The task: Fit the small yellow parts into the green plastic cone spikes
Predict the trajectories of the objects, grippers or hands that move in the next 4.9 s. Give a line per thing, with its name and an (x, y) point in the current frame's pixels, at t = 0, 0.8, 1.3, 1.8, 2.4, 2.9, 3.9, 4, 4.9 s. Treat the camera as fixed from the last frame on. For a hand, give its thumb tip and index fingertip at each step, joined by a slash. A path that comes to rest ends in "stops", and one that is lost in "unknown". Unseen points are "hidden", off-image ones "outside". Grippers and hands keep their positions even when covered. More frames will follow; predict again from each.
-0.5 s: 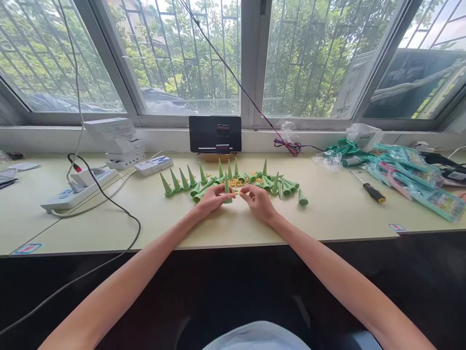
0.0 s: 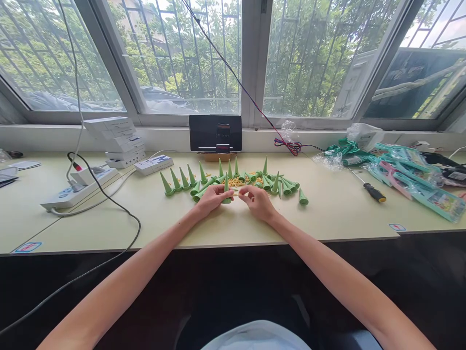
right hand: (239, 196)/(239, 195) (238, 197)/(239, 198) (238, 197)/(237, 198) (238, 196)/(238, 198) (238, 196)/(238, 200) (240, 196)/(239, 203) stops

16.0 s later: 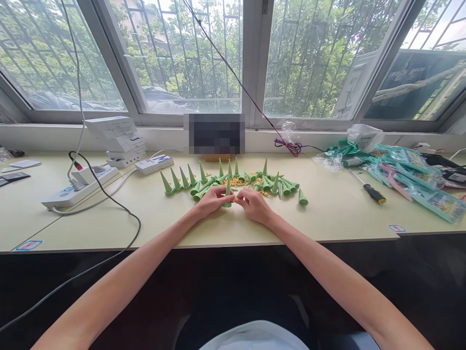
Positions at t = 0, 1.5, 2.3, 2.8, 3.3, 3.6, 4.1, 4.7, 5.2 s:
green plastic cone: (228, 193) (179, 184) (182, 188) (181, 187) (180, 186) (181, 187) (185, 185) (188, 190) (188, 190)
green plastic cone: (167, 186) (167, 186) (167, 186) (167, 185) (167, 184) (173, 182) (180, 180) (181, 184) (181, 184)
green plastic cone: (176, 182) (176, 182) (176, 182) (176, 182) (174, 179) (180, 177) (187, 177) stops
left hand: (237, 196)/(235, 199) (189, 184)/(183, 188) (189, 186)/(152, 172) unknown

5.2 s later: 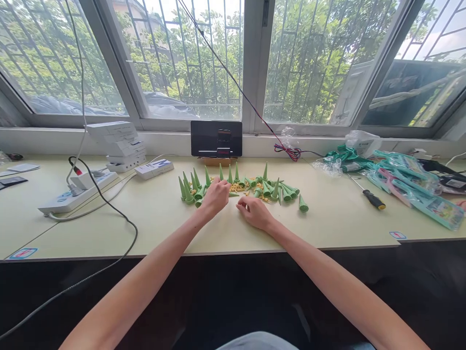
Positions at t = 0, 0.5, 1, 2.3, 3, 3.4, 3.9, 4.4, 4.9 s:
left hand: (227, 191)/(229, 197) (227, 196)/(231, 202) (227, 195)/(233, 199) (238, 194)/(237, 196) (234, 189)/(231, 195) (237, 190)/(232, 195) (238, 192)/(234, 196) (238, 192)/(233, 196) (236, 189)/(231, 195)
right hand: (239, 206)/(239, 209) (242, 201)/(242, 207) (243, 200)/(241, 202) (239, 188)/(238, 191) (249, 186)/(245, 186) (248, 193)/(244, 194) (247, 193)/(244, 198) (242, 195)/(241, 199) (241, 189)/(240, 194)

